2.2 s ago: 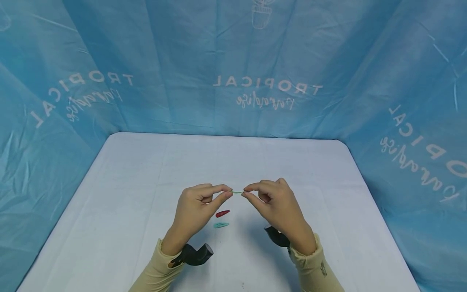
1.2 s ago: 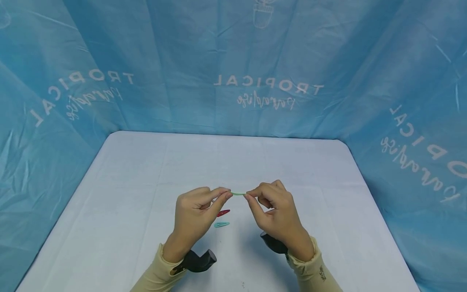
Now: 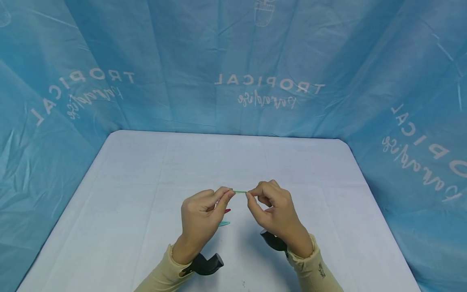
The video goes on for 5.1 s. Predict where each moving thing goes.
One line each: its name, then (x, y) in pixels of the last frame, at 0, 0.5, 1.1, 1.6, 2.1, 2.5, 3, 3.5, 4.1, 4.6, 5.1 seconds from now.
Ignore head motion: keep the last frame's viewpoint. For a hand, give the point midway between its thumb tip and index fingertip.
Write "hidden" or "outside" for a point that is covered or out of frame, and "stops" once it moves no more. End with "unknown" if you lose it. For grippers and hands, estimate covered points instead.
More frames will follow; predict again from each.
green snap hair clip: (240, 192) (239, 191) (237, 189) (220, 182) (216, 197) (215, 199) (220, 202) stops
left hand: (233, 192) (233, 192) (231, 190) (216, 181) (213, 196) (210, 200) (218, 205) (218, 226) stops
right hand: (249, 197) (248, 198) (248, 195) (231, 204) (223, 220) (225, 222) (226, 219) (229, 221) stops

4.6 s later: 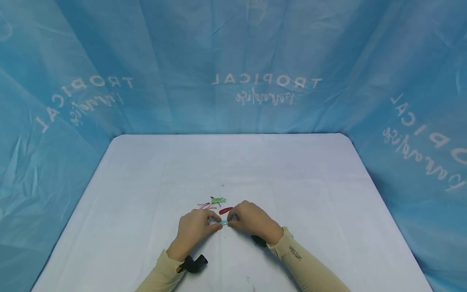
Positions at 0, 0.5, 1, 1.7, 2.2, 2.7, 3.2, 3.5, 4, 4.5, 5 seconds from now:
turquoise snap hair clip: (224, 223) (225, 222) (233, 183) (236, 184) (237, 184) (235, 184) (236, 181) (236, 180) (235, 178) stops
left hand: (222, 226) (223, 223) (227, 185) (228, 186) (229, 184) (229, 182) (229, 181) (229, 180) (227, 178) stops
right hand: (229, 225) (229, 222) (240, 185) (247, 183) (246, 185) (244, 188) (246, 184) (245, 183) (245, 182) (244, 181) (243, 178)

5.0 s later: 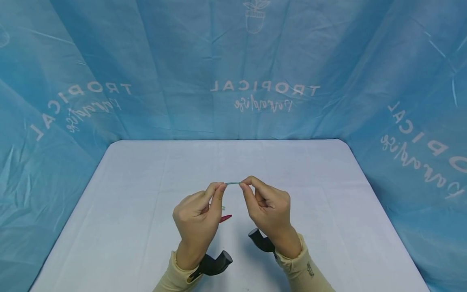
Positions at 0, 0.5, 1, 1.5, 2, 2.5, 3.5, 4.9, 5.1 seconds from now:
turquoise snap hair clip: (233, 183) (227, 182) (206, 196) (209, 209) (208, 211) (209, 212) (211, 212) hidden hidden
red snap hair clip: (225, 218) (225, 218) (225, 218) (225, 218) (222, 217) (222, 218) (224, 220) (226, 199) (228, 197)
left hand: (224, 185) (216, 183) (201, 197) (206, 208) (204, 210) (215, 213) (223, 221) (223, 202) (227, 195)
right hand: (243, 186) (238, 187) (227, 213) (226, 218) (225, 217) (225, 219) (226, 221) (235, 200) (241, 198)

